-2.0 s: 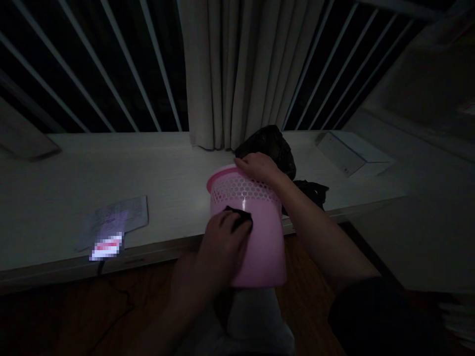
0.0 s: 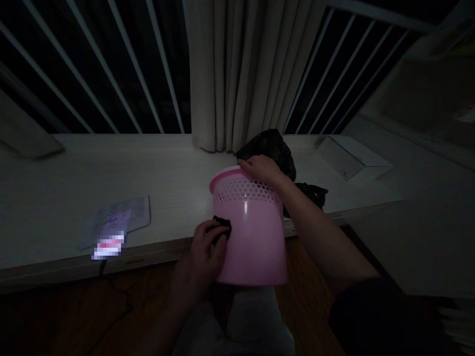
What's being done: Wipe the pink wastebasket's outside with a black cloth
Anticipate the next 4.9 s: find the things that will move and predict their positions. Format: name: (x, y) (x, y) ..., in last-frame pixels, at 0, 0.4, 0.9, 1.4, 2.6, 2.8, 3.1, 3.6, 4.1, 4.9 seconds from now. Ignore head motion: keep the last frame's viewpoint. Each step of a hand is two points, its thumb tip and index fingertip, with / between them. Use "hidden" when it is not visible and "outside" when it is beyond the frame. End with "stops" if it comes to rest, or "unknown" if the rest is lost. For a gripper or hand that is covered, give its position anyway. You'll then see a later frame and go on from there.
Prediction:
black cloth: (222, 228) (234, 234) (250, 237) (257, 237) (260, 214) (259, 222) (268, 250) (270, 270) (262, 259) (251, 222)
left hand: (227, 252)/(236, 240) (235, 252)/(243, 245) (248, 248)/(256, 245) (258, 253)/(266, 251) (264, 229)/(270, 226) (267, 242)/(273, 240) (274, 269)/(279, 269) (274, 285)/(280, 287) (266, 271)/(275, 272) (255, 236)/(259, 232)

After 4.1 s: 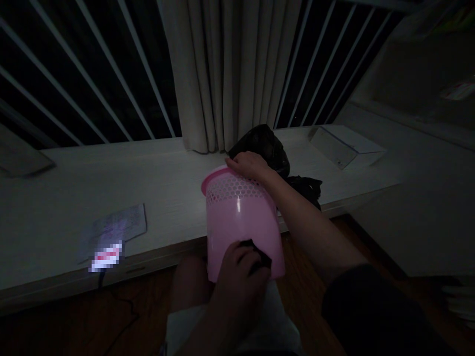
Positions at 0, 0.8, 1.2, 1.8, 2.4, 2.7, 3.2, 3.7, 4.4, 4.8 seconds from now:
pink wastebasket: (242, 222) (243, 223) (244, 223) (250, 223) (229, 237) (206, 243) (207, 238) (207, 240) (209, 234) (210, 234)
black cloth: (257, 255) (244, 219) (264, 240) (253, 223) (244, 242) (220, 252) (210, 253) (204, 253) (207, 228) (198, 226)
left hand: (261, 267)/(270, 267) (249, 233)/(253, 228) (261, 253)/(274, 242) (236, 205)/(246, 198) (238, 170)/(219, 173) (225, 178)/(205, 181) (224, 177)/(208, 178) (222, 176)/(207, 175) stops
right hand: (225, 159)/(234, 168) (229, 159)/(237, 168) (232, 158)/(238, 166) (258, 233)/(251, 226) (241, 253)/(238, 243) (212, 270)/(214, 263) (219, 279)/(198, 266) (203, 263)/(200, 260) (198, 239)/(197, 236) (194, 232)/(195, 229)

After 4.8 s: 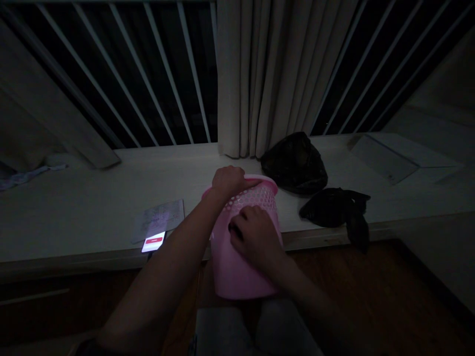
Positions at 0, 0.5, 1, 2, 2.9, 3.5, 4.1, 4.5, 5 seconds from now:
black cloth: (236, 228) (246, 211) (231, 242) (242, 242) (250, 229) (237, 267) (235, 259) (235, 256) (236, 252)
left hand: (262, 180)/(239, 180) (262, 179)/(240, 178) (262, 177)/(239, 179) (259, 177)/(236, 180) (263, 176)/(240, 178) (262, 178)/(238, 178) (267, 178)/(243, 179) (268, 177)/(245, 178) (245, 166)/(239, 169)
right hand: (232, 233)/(233, 230) (236, 222)/(237, 221) (232, 237)/(232, 238) (242, 236)/(240, 235) (243, 231)/(247, 233) (238, 252)/(245, 252) (239, 247)/(243, 250) (235, 245)/(238, 249) (227, 250)/(239, 257)

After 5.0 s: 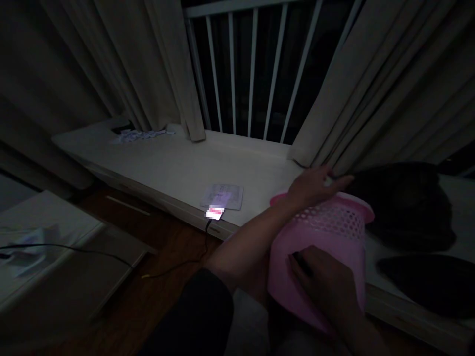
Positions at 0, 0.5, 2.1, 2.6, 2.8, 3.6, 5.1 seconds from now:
pink wastebasket: (319, 257) (322, 256) (323, 257) (322, 252) (320, 248) stops
black cloth: (301, 263) (304, 261) (312, 262) (318, 261) stops
printed sheet of paper: (223, 196) (213, 195) (203, 194) (199, 191) stops
left hand: (340, 181)/(325, 180) (196, 214)/(202, 207) (204, 206)/(200, 204) (209, 197)/(215, 191) (212, 196)/(220, 191) (204, 199)/(206, 197) (209, 214)/(210, 224)
right hand: (294, 256)/(300, 270) (298, 251)/(303, 265) (304, 253)/(308, 264) (307, 251)/(312, 263) (307, 252)/(312, 265) (309, 252)/(315, 265) (307, 250)/(312, 263)

